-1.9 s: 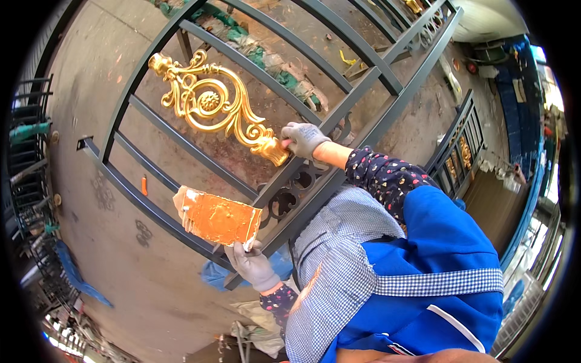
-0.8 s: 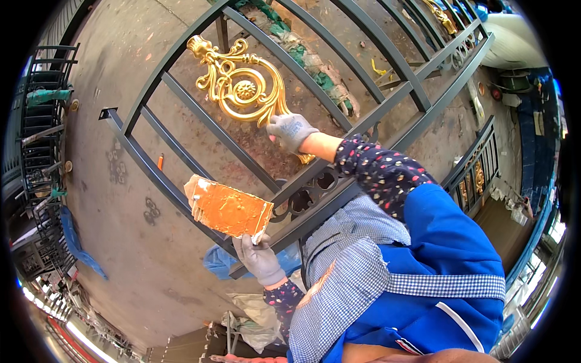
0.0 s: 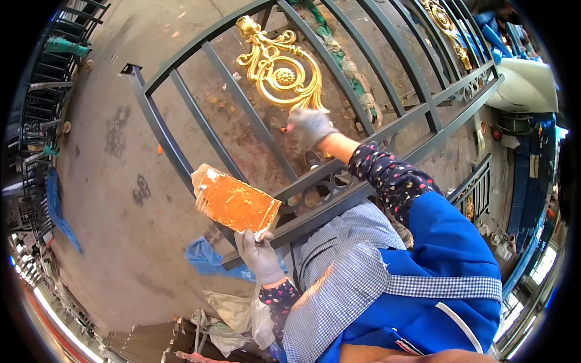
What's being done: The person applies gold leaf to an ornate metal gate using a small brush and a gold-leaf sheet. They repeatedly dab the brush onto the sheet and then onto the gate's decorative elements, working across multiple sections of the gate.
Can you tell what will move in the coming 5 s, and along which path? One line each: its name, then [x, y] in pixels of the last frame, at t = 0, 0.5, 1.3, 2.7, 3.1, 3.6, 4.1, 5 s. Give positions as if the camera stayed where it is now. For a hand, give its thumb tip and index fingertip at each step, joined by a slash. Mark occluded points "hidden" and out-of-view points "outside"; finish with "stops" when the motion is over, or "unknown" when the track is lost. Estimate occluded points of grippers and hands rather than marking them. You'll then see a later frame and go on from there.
gold-coated cardboard sheet: [236, 202] [197, 228] [143, 203] [189, 43] [213, 43] [226, 36] [223, 33] [230, 29]
small pink sponge applicator: [290, 128] [228, 234] [143, 235] [297, 77] [329, 62] [329, 65] [350, 70] [336, 69]
left hand: [245, 231]/[247, 224] [202, 257]/[206, 252] [145, 233]/[150, 226] [165, 54]/[176, 51] [192, 50]/[201, 51] [206, 40]/[213, 43] [206, 35]/[213, 39] [211, 33]/[219, 35]
right hand: [293, 130]/[294, 128] [229, 237]/[226, 226] [147, 237]/[144, 234] [292, 74]/[306, 78] [328, 60]/[333, 62] [332, 62]/[334, 67] [350, 67]/[354, 71] [336, 68]/[339, 70]

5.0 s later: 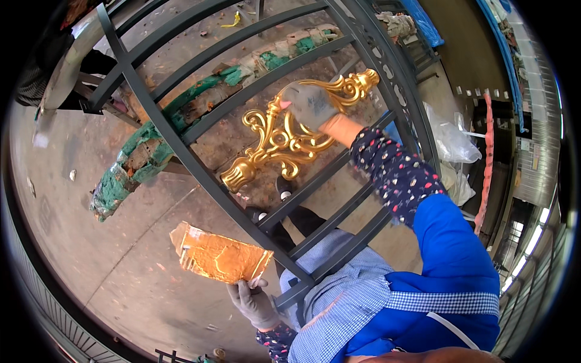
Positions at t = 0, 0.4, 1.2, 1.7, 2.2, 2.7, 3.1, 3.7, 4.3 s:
gold-coated cardboard sheet: [221, 255] [221, 258] [216, 266] [218, 267] [221, 270] [223, 271] [224, 270] [228, 269] [230, 259]
small pink sponge applicator: [285, 104] [268, 95] [244, 119] [265, 108] [248, 134] [243, 163] [240, 184] [262, 184] [258, 184]
left hand: [240, 282]/[234, 268] [237, 283]/[235, 271] [235, 290]/[230, 277] [236, 290]/[231, 277] [238, 294]/[233, 280] [242, 296]/[238, 283] [243, 297]/[239, 284] [244, 293]/[241, 280] [245, 287]/[244, 275]
right hand: [284, 104]/[286, 99] [264, 98]/[267, 93] [241, 120]/[244, 113] [261, 109]/[265, 105] [248, 139]/[251, 132] [243, 165]/[245, 160] [243, 181]/[244, 180] [262, 187]/[262, 185] [259, 183]/[261, 180]

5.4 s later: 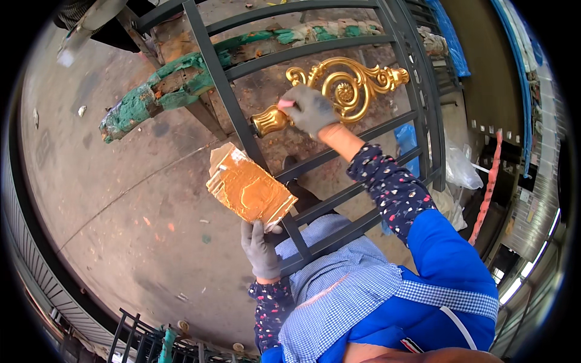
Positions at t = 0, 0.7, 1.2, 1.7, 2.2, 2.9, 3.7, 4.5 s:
gold-coated cardboard sheet: [250, 188] [246, 188] [241, 192] [233, 195] [230, 198] [232, 199] [238, 198] [245, 193]
small pink sponge applicator: [286, 104] [284, 136] [281, 93] [261, 105] [268, 95] [301, 96] [340, 100] [319, 110]
left hand: [256, 221]/[258, 209] [251, 221]/[253, 210] [248, 225]/[251, 213] [241, 228]/[242, 216] [239, 229]/[239, 218] [240, 231]/[242, 220] [245, 230]/[246, 218] [253, 227]/[253, 215]
right hand: [287, 108]/[289, 102] [294, 137]/[291, 136] [280, 96]/[282, 93] [261, 106]/[267, 98] [263, 98]/[269, 93] [318, 127]/[320, 124] [337, 99]/[342, 97] [319, 104]/[323, 101]

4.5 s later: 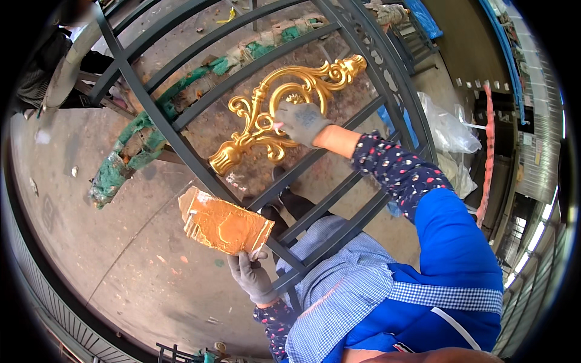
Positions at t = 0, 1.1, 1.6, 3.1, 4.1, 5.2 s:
gold-coated cardboard sheet: [225, 224] [228, 234] [231, 237] [247, 208] [230, 220] [229, 221]
small pink sponge applicator: [279, 126] [269, 118] [279, 138] [278, 207] [272, 126] [246, 112]
left hand: [238, 254]/[237, 242] [246, 261]/[243, 250] [249, 263]/[248, 254] [262, 237]/[263, 227] [247, 249]/[245, 236] [243, 250]/[241, 237]
right hand: [277, 121]/[281, 116] [270, 117]/[274, 114] [281, 128]/[280, 125] [279, 210]/[281, 202] [271, 123]/[274, 118] [249, 110]/[249, 108]

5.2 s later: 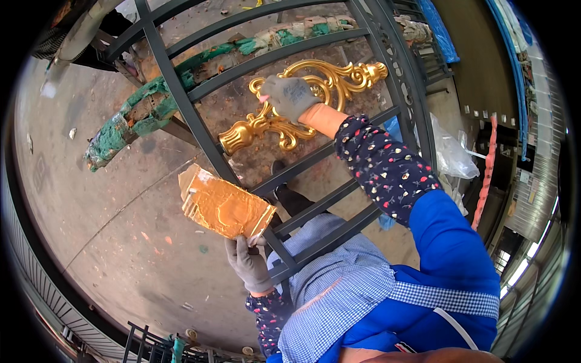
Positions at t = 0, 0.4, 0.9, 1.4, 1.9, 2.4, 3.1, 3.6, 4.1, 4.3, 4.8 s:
gold-coated cardboard sheet: [227, 205] [227, 206] [227, 209] [223, 216] [218, 222] [216, 225] [213, 224] [213, 221] stops
small pink sponge applicator: [263, 97] [265, 104] [241, 114] [228, 121] [235, 149] [231, 136] [228, 121] [231, 129] [225, 122] [238, 158] [245, 166]
left hand: [237, 238]/[237, 224] [239, 239]/[239, 226] [239, 243]/[237, 229] [237, 248]/[237, 236] [231, 252]/[232, 239] [229, 254]/[230, 241] [226, 254]/[227, 242] stops
right hand: [267, 96]/[267, 94] [262, 100]/[266, 96] [240, 119]/[244, 113] [231, 124]/[232, 119] [241, 150]/[240, 148] [250, 158]/[246, 158] [226, 123]/[234, 116] [227, 132]/[237, 126] [222, 125]/[230, 119] [234, 158]/[244, 151] [239, 163]/[244, 157]

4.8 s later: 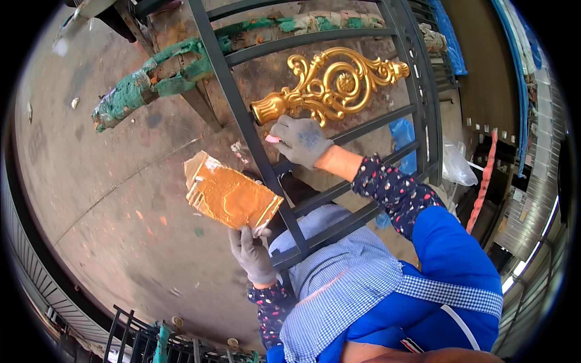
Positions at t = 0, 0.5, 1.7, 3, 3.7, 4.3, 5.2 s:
gold-coated cardboard sheet: [232, 193] [236, 191] [299, 203] [295, 205] [292, 208] [295, 205] [325, 166]
small pink sponge applicator: [273, 139] [329, 105] [345, 114] [344, 111] [341, 100] [330, 100] [337, 75]
left hand: [242, 228]/[241, 214] [245, 225]/[245, 209] [320, 231]/[308, 217] [313, 235]/[305, 223] [309, 238]/[303, 225] [310, 235]/[304, 222] [339, 196]/[336, 185]
right hand: [268, 135]/[273, 129] [329, 108]/[334, 103] [348, 111]/[348, 110] [342, 114]/[343, 112] [340, 105]/[341, 101] [331, 99]/[332, 94] [336, 74]/[339, 71]

